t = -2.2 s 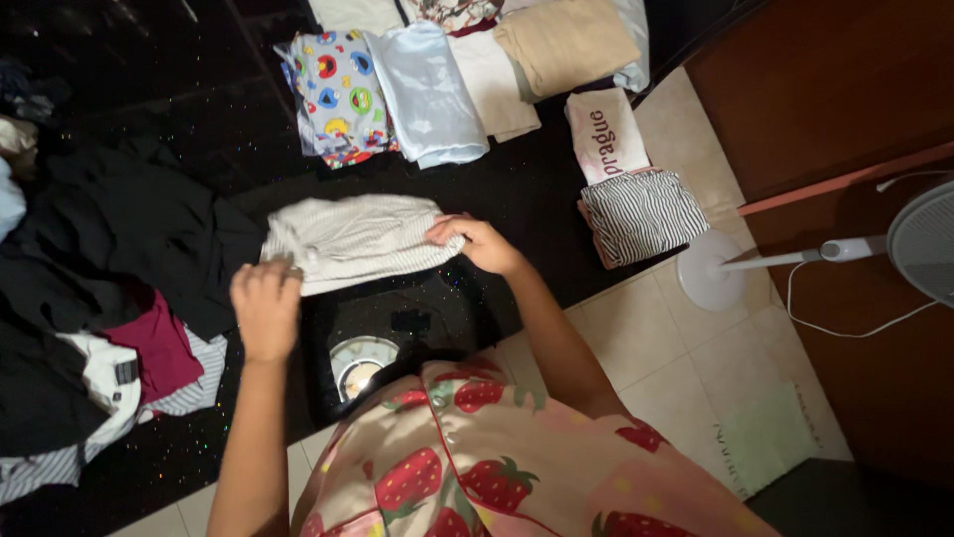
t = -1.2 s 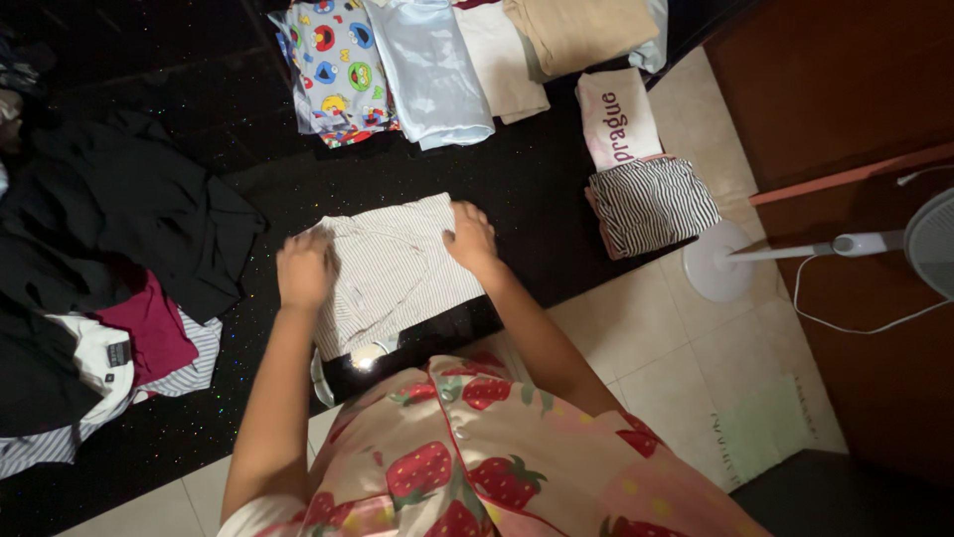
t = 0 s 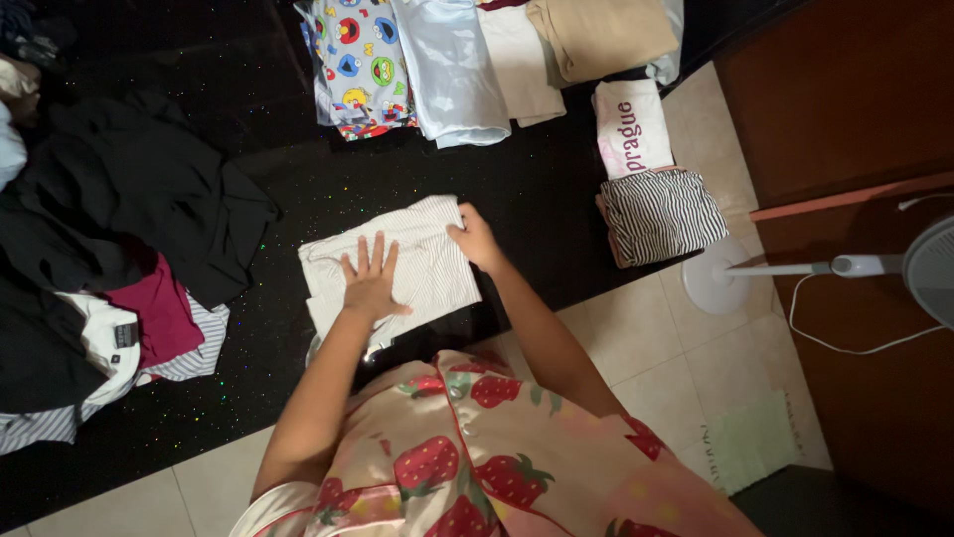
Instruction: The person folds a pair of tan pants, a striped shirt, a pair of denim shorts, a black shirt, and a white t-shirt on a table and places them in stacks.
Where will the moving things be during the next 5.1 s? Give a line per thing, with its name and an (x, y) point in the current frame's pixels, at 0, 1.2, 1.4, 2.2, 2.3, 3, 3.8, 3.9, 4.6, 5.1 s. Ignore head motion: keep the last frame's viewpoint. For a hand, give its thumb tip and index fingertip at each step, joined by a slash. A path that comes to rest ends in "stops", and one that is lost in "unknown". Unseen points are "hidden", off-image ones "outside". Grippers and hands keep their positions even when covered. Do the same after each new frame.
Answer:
white pinstriped shirt: (394, 272) (340, 272) (340, 270) (367, 289) (409, 286) (817, 347) (853, 288) (843, 276) (840, 249) (743, 251)
left hand: (409, 319)/(393, 243) (330, 285)/(301, 262) (328, 285)/(302, 263) (324, 267)/(351, 261) (356, 260)/(393, 252) (751, 327)/(756, 300) (801, 271)/(756, 204) (793, 272)/(756, 204) (780, 248)/(740, 208) (691, 269)/(637, 234)
right hand: (447, 227)/(449, 216) (349, 296)/(342, 248) (350, 297)/(342, 250) (373, 280)/(379, 249) (424, 278)/(430, 244) (792, 335)/(824, 307) (817, 269)/(840, 230) (814, 264)/(828, 228) (813, 225)/(809, 188) (713, 220)/(700, 183)

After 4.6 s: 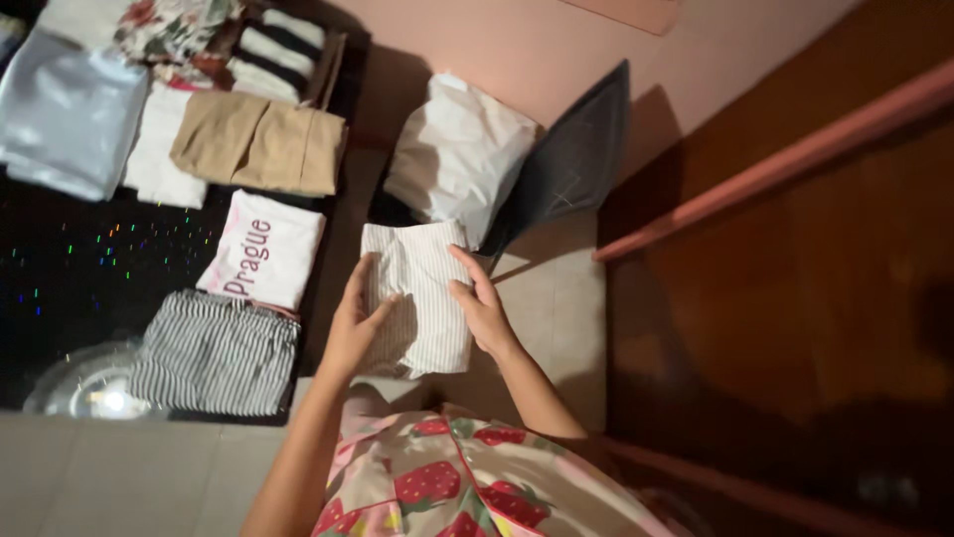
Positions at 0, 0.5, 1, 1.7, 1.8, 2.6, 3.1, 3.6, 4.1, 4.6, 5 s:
white pinstriped shirt: (416, 298) (304, 280) (177, 206) outside outside (62, 25) outside stops
left hand: (397, 298)/(371, 255) (293, 300)/(248, 257) (167, 248)/(135, 191) (97, 79)/(136, 91) (92, 72)/(125, 85) (98, 93)/(46, 88) (61, 64)/(47, 66) (20, 176)/(39, 165) (47, 355)/(62, 330) outside outside
right hand: (451, 287)/(452, 252) (342, 262)/(331, 224) (230, 189)/(225, 173) outside outside (138, 48)/(137, 39) (100, 19)/(86, 9) (85, 101)/(69, 103) (97, 265)/(87, 273) (7, 316)/outside outside

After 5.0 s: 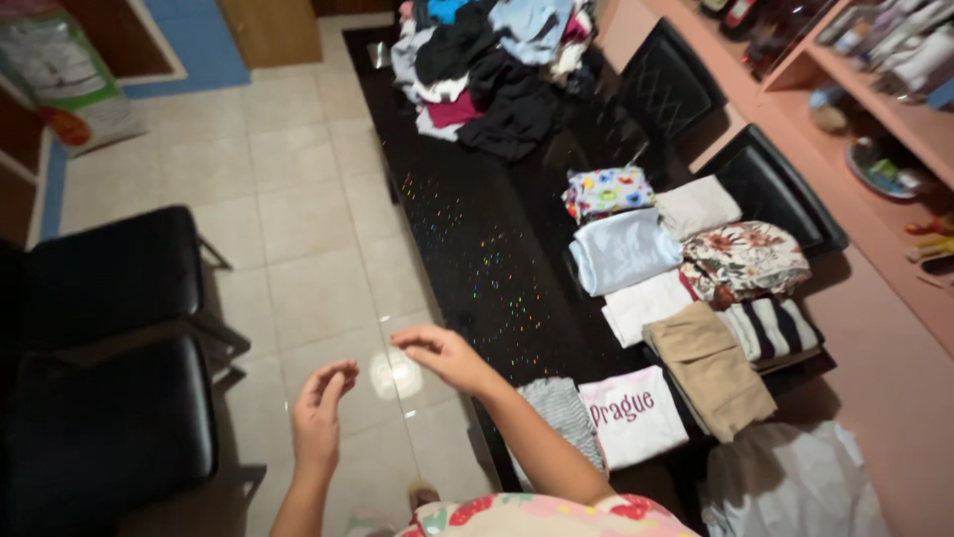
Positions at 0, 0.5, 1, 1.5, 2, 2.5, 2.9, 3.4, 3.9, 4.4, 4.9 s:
light blue denim shorts: (532, 27) (532, 27) (532, 27) (532, 27) (478, 83) (481, 111) (461, 200) (469, 251) (459, 264) (465, 244) (443, 238)
left hand: (336, 375)/(346, 364) (244, 298)/(260, 292) (233, 238)/(248, 235) (283, 175)/(296, 174) (298, 88)/(311, 90) (337, 99)/(353, 102) (419, 137)/(434, 177) (462, 201)/(475, 202) (464, 198)/(478, 186) (455, 186)/(466, 212) (429, 184)/(466, 176)
right hand: (409, 351)/(396, 340) (328, 290)/(322, 275) (327, 247)/(326, 235) (364, 192)/(364, 182) (405, 113)/(437, 95) (442, 126)/(446, 118) (433, 210)/(430, 203) (455, 286)/(477, 275) (475, 247)/(505, 250) (446, 199)/(496, 207) (436, 191)/(469, 178)

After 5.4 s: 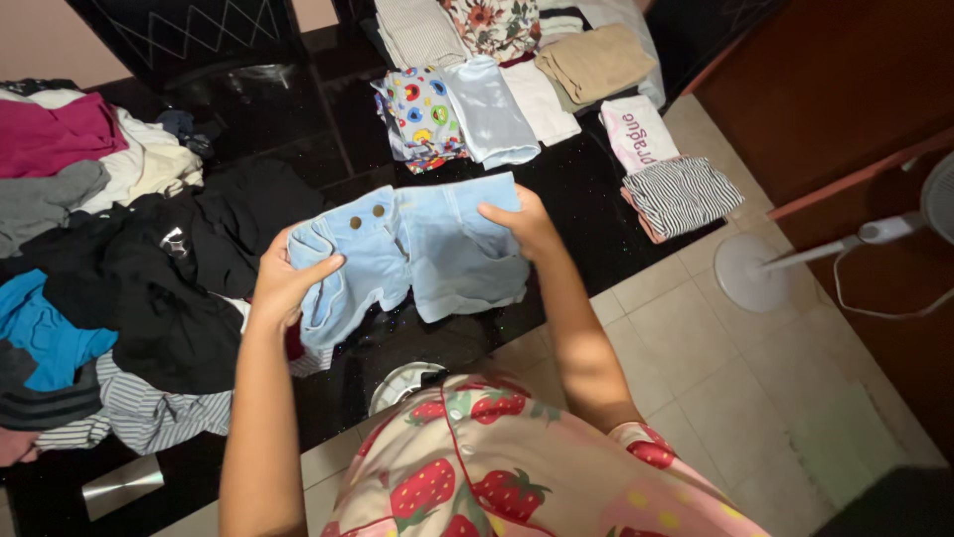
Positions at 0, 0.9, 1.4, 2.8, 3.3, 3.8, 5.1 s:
light blue denim shorts: (408, 254) (557, 214) (594, 159) (554, 247) (562, 247) (558, 270) (523, 246)
left hand: (338, 260)/(321, 229) (411, 249)/(403, 236) (526, 184)/(522, 190) (473, 293)/(477, 274) (506, 306)/(502, 271) (480, 299)/(467, 270) (543, 271)/(538, 240)
right hand: (485, 208)/(483, 191) (618, 207)/(589, 166) (564, 190)/(567, 146) (572, 245)/(567, 233) (597, 204)/(602, 198) (571, 238)/(567, 220) (569, 258)/(585, 251)

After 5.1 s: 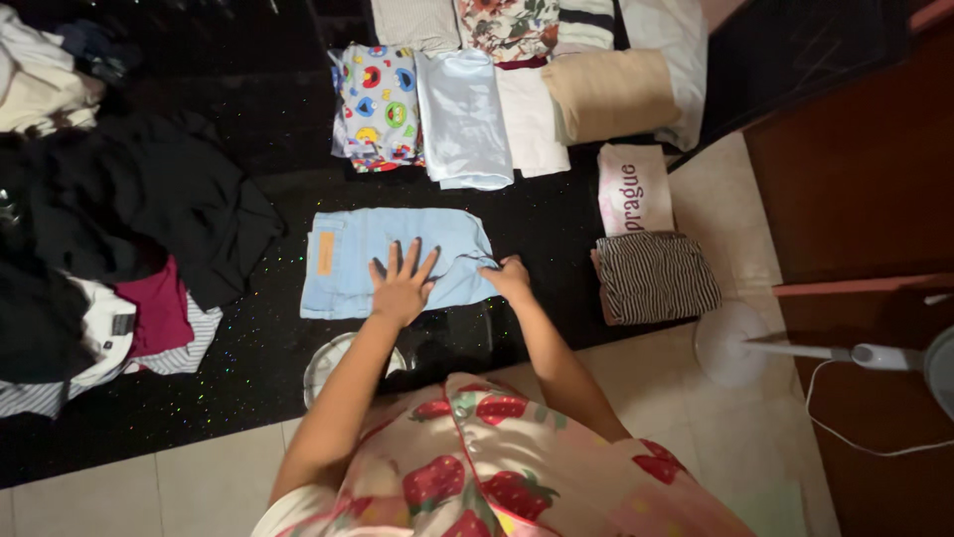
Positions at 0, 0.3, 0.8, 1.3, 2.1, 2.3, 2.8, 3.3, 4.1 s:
light blue denim shorts: (396, 261) (396, 258) (365, 270) (360, 260) (431, 252) (496, 263) (623, 321) (621, 277) (639, 292)
left hand: (430, 284)/(432, 249) (425, 283)/(436, 251) (334, 286)/(324, 277) (281, 278)/(311, 282) (404, 254)/(412, 242) (443, 242)/(427, 220) (632, 325)/(643, 298) (616, 265)/(602, 259) (505, 295)/(510, 288)
right hand: (477, 269)/(500, 261) (473, 259)/(468, 253) (359, 299)/(375, 248) (317, 313)/(334, 264) (429, 255)/(449, 234) (525, 274)/(526, 247) (635, 310)/(632, 280) (640, 275)/(653, 247) (640, 279)/(644, 260)

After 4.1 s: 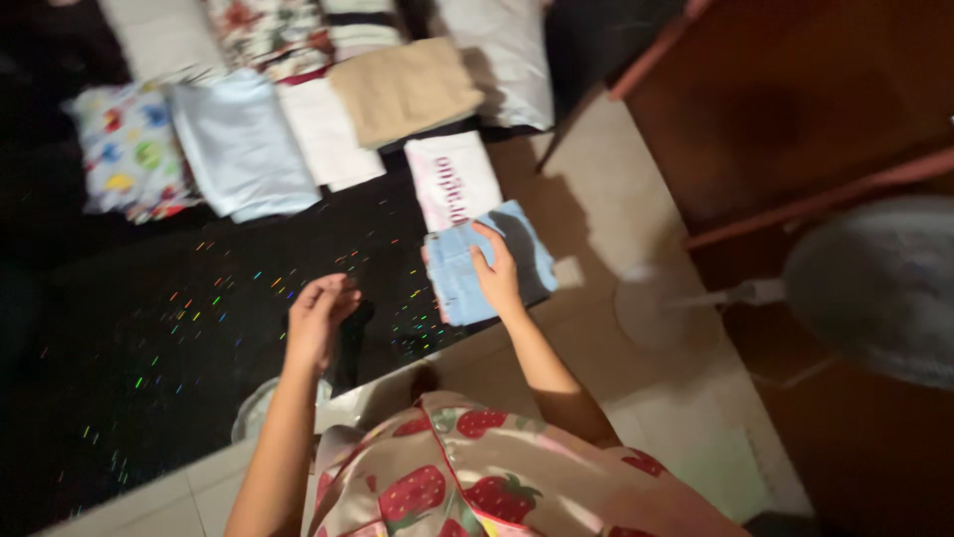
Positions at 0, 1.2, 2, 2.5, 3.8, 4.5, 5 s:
light blue denim shorts: (489, 264) (542, 223) stops
black shirt: outside outside outside outside (166, 342) (279, 274) (304, 249)
left hand: (334, 286)/(342, 279) outside outside outside (119, 326)/(99, 314) (220, 246)/(214, 219) (251, 239)/(264, 230)
right hand: (473, 249)/(474, 229) outside outside outside (267, 335)/(258, 320) (364, 248)/(367, 238) (352, 220)/(336, 220)

